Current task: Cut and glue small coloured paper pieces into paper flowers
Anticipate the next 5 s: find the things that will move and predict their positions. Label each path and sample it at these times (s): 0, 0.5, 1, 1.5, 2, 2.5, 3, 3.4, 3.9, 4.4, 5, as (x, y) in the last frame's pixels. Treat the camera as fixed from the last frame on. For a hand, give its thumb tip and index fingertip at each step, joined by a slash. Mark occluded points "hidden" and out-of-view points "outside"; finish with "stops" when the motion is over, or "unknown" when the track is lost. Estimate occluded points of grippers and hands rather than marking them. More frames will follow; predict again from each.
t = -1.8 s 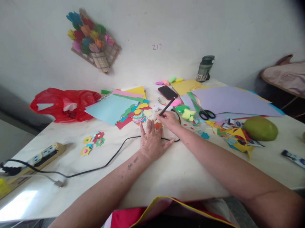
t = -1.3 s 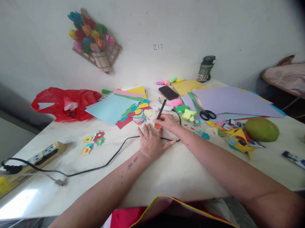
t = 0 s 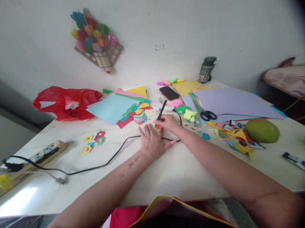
black pen: (162, 110) (162, 109) (162, 109) (163, 110) (165, 108) (163, 109) (162, 109) (163, 110) (166, 106) (172, 108) (170, 108)
right hand: (153, 122)/(157, 124) (154, 121)/(157, 123) (154, 120)/(156, 122) (155, 120)/(156, 122) (155, 118)/(157, 121) (154, 120)/(156, 120) (154, 120)/(156, 120) (154, 120)/(156, 120) (157, 117)/(159, 118) (162, 118)/(163, 119) (163, 119)/(163, 120)

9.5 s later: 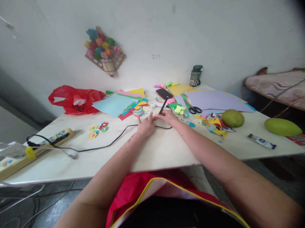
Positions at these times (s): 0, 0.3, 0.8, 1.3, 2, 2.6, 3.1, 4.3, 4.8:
left hand: (153, 123)/(153, 112) (153, 123)/(154, 113) (153, 123)/(157, 119) (152, 122)/(157, 119) (153, 122)/(157, 119) (151, 124)/(152, 115) stops

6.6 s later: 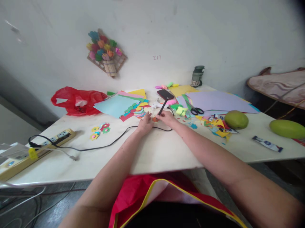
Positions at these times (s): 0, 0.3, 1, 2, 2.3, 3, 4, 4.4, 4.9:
left hand: (152, 123)/(151, 111) (154, 123)/(154, 118) (160, 125)/(156, 119) (156, 123)/(152, 119) stops

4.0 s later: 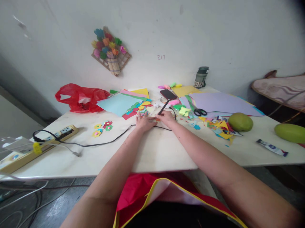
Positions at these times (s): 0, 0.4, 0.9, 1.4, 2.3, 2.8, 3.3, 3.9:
black pen: (163, 107) (163, 107) (163, 107) (163, 107) (177, 102) (175, 101) (178, 100) (176, 110)
orange paper flower: (158, 120) (158, 120) (158, 120) (158, 120) (158, 119) (158, 119) (159, 116) (159, 111)
left hand: (157, 123)/(155, 118) (157, 123)/(155, 118) (158, 123)/(155, 118) (158, 123)/(155, 118) (159, 120)/(154, 116) (161, 120)/(154, 119) (161, 115)/(157, 116) (162, 111)/(156, 113)
right hand: (155, 116)/(155, 116) (156, 116)/(156, 116) (156, 116)/(156, 116) (156, 116)/(156, 116) (165, 107)/(164, 109) (167, 108)/(168, 109) (169, 104)/(169, 107) (165, 111)/(165, 108)

